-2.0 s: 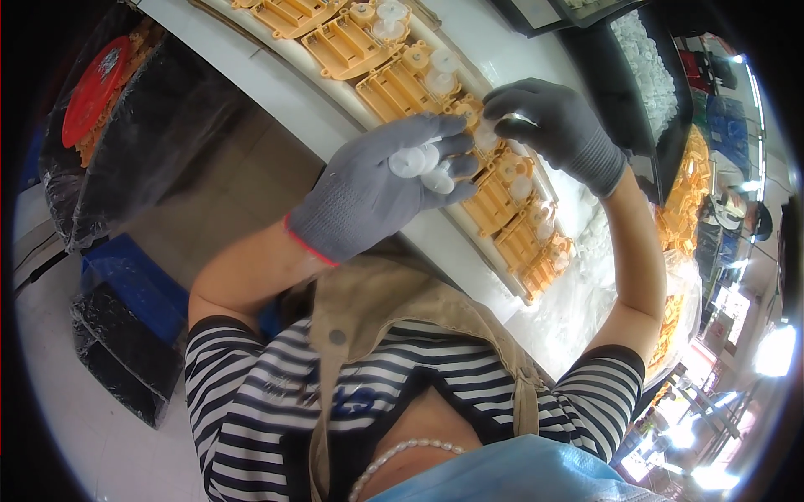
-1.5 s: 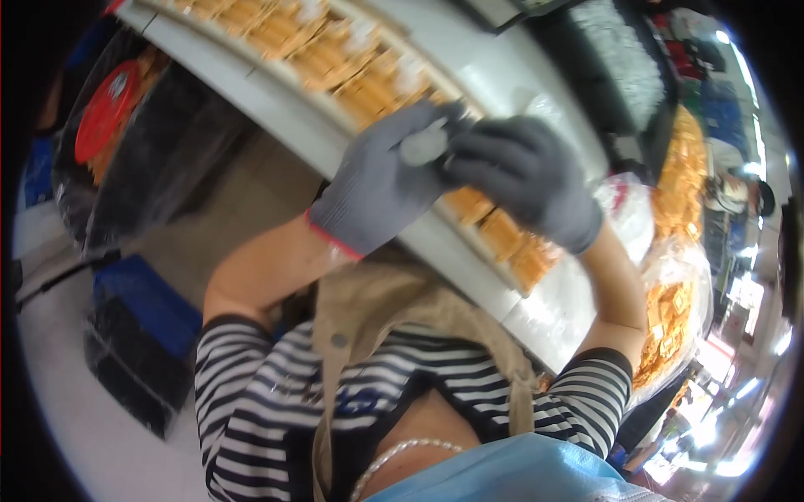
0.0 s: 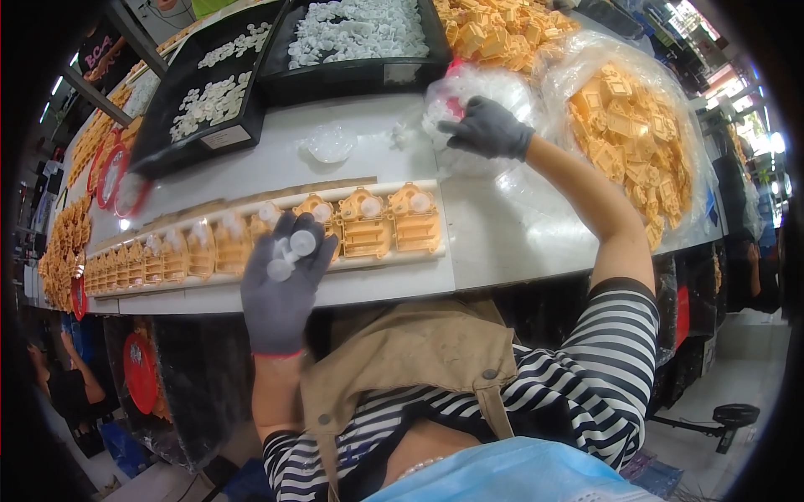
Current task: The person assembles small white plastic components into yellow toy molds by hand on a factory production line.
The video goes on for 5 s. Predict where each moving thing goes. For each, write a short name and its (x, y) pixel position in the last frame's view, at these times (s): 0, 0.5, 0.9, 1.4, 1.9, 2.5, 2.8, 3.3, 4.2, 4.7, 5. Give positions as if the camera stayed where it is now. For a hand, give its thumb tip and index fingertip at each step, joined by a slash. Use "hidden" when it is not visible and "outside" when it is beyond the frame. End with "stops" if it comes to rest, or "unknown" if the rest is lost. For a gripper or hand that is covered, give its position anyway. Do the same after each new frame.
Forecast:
clear plastic bag of white parts: (481, 110) (479, 115) (483, 109) (526, 64) (490, 109) stops
handful of translucent white gears: (290, 255) (286, 257) (287, 257) (289, 257) (288, 257) (280, 258) (282, 274) (319, 250) (323, 269) (312, 271) (314, 270)
left hand: (254, 238)/(287, 217) (252, 243)/(282, 215) (252, 245)/(283, 218) (253, 243)/(285, 218) (258, 240)/(289, 214) (246, 244)/(281, 217) (246, 257)/(280, 227) (290, 241)/(316, 216) (340, 266)/(327, 235) (293, 256)/(319, 231) (290, 254)/(318, 231)
right hand: (453, 138)/(449, 128) (550, 26)/(535, 17) (497, 79)/(494, 78) (606, 15)/(592, 9) (525, 65)/(528, 50) (495, 204)/(486, 191) (439, 154)/(429, 137) (396, 139)/(385, 121) (351, 251)/(338, 242) (334, 192)/(323, 178) (330, 191)/(314, 187)

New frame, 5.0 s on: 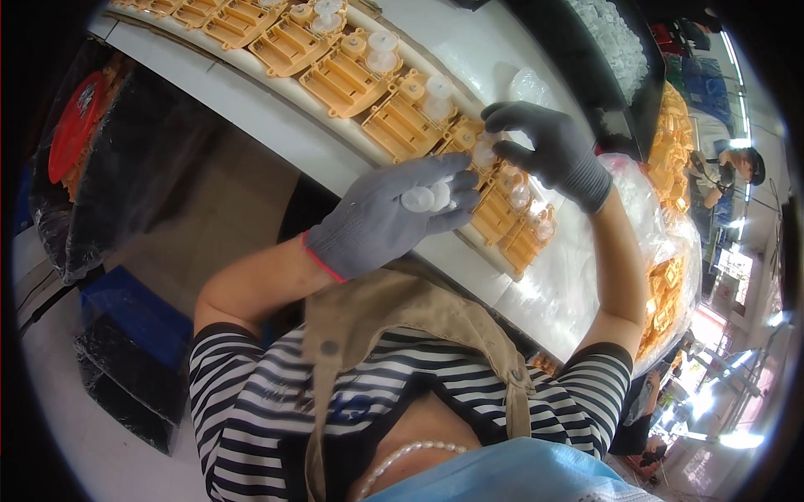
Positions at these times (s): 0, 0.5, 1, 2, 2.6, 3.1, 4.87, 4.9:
handful of translucent white gears: (427, 197) (425, 196) (443, 198) (465, 233) (464, 231) (477, 227) (511, 266) (511, 266)
left hand: (425, 160)/(465, 164) (426, 159)/(465, 163) (445, 160)/(484, 160) (486, 219)/(503, 211) (487, 225)/(502, 213) (483, 194)/(514, 208) (525, 260)/(534, 259) (525, 261)/(534, 260)
right hand: (503, 141)/(496, 120) (501, 142)/(493, 129) (499, 198)/(497, 178) (543, 187)/(542, 164) (533, 185)/(524, 170) (533, 218)/(531, 200) (552, 213)/(543, 200) (552, 213)/(544, 202)

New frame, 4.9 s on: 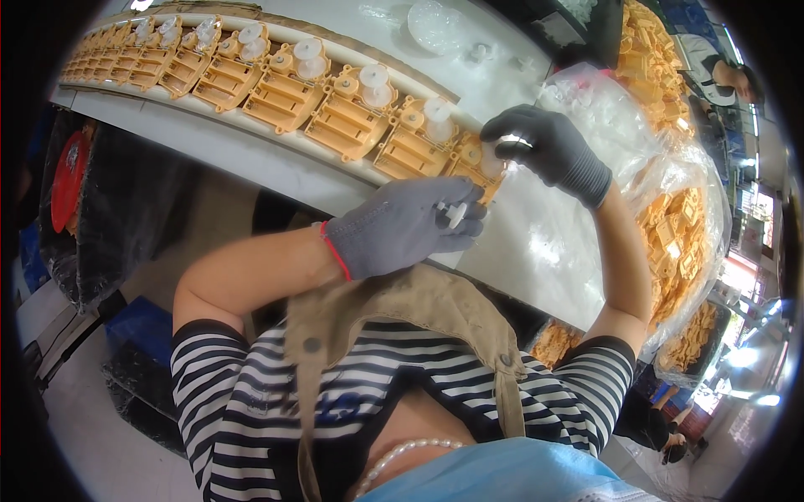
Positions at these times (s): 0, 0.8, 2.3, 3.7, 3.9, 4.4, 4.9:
left hand: (463, 202)/(486, 202) (447, 156)/(481, 182) (146, 22)/outside unknown
right hand: (505, 146)/(490, 135) (545, 133)/(540, 112) outside outside unknown

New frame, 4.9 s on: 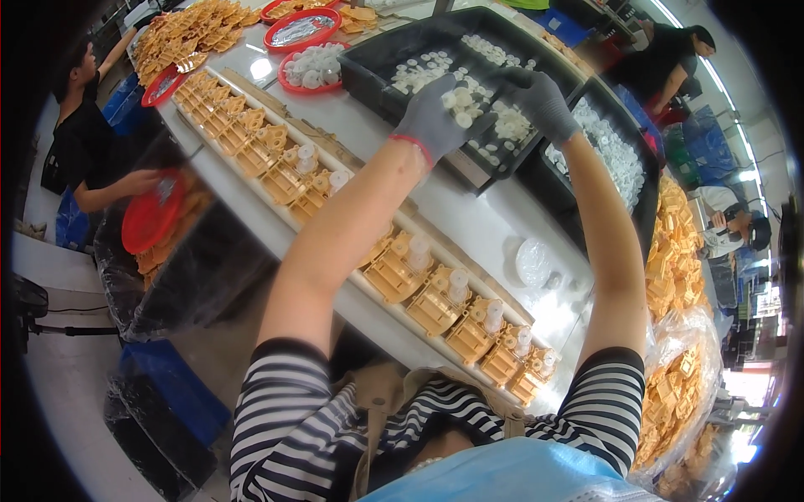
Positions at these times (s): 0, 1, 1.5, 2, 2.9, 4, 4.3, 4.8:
handful of small cream gears: (462, 103) (361, 232) (332, 215) (333, 215) (355, 210) (363, 234) (368, 233) (359, 231)
small cream gear: hidden (359, 197) (310, 137) (308, 143) (295, 149) stops
left hand: (481, 104)/(483, 91) (308, 213)/(339, 202) (276, 202)/(298, 189) (281, 206)/(297, 188) (308, 192)/(334, 174) (305, 215)/(336, 202) (309, 213)/(344, 197) (306, 208)/(336, 199)
right hand: (496, 85)/(490, 75) (364, 194)/(355, 172) (318, 139)/(306, 126) (315, 144)/(302, 134) (329, 209)/(319, 189) (351, 168)/(336, 155) (352, 170)/(335, 158) (345, 177)/(343, 152)

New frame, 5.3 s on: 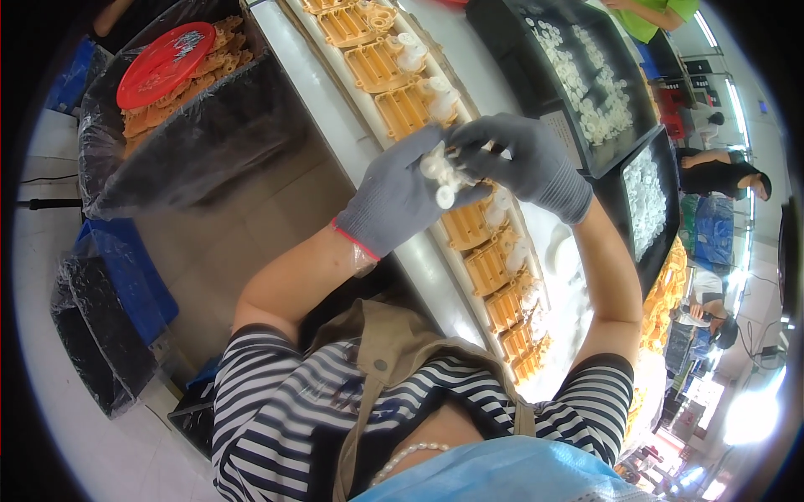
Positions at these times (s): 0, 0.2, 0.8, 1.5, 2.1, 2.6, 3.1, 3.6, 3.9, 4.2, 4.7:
handful of small cream gears: (443, 173) (450, 182) (448, 205) (448, 203) (447, 202) (448, 203) (448, 200) (471, 238) (473, 252) (469, 248) (465, 248)
small cream gear: hidden (468, 152) (478, 138) (472, 128) (473, 132) stops
small cream gear: hidden hidden hidden hidden hidden hidden hidden (498, 213) (498, 228) (502, 205) (499, 188)
left hand: (444, 141)/(468, 142) (473, 180)/(470, 157) (438, 170)/(473, 168) (430, 160)/(471, 165) (432, 162)/(471, 164) (434, 161)/(472, 166) (433, 156)/(474, 159) (471, 208)/(501, 205) (478, 233)/(500, 227) (466, 205)/(502, 211) (461, 205)/(493, 211)
right hand: (468, 154)/(457, 142) (476, 155)/(467, 140) (486, 155)/(477, 128) (477, 139)/(469, 116) (477, 142)/(470, 121) (481, 139)/(470, 120) (485, 137)/(489, 118) (510, 220)/(507, 209) (505, 238)/(501, 221) (511, 214)/(506, 190) (506, 196)/(500, 173)

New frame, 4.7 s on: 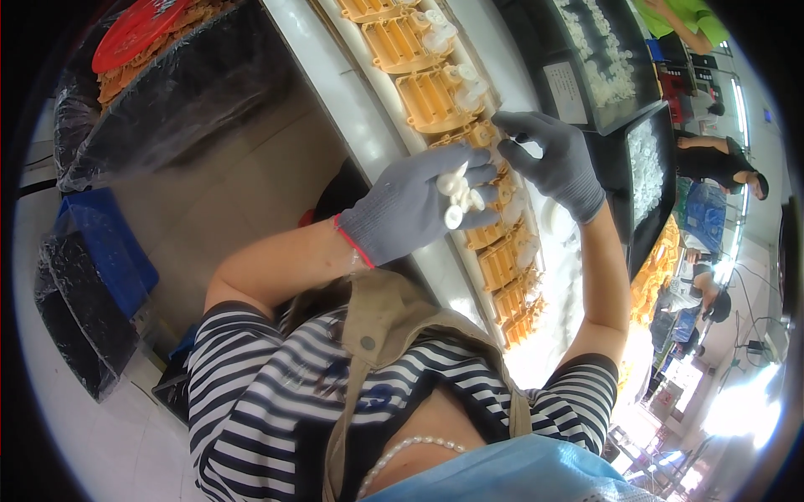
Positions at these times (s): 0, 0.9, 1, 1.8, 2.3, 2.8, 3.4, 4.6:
handful of small cream gears: (459, 195) (474, 225) (476, 227) (472, 237) (472, 235) (507, 258) (492, 276) (489, 273)
left hand: (457, 146)/(491, 157) (487, 214)/(497, 196) (487, 212)/(498, 202) (488, 203)/(504, 215) (479, 186)/(509, 211) (504, 201)/(538, 227) (504, 265)/(505, 264) (503, 255)/(512, 255)
right hand: (505, 142)/(500, 118) (494, 243)/(508, 234) (495, 250)/(508, 239) (520, 199)/(522, 176) (517, 205)/(527, 181) (524, 271)/(528, 246) (526, 291)/(525, 280) (522, 244)/(532, 224)

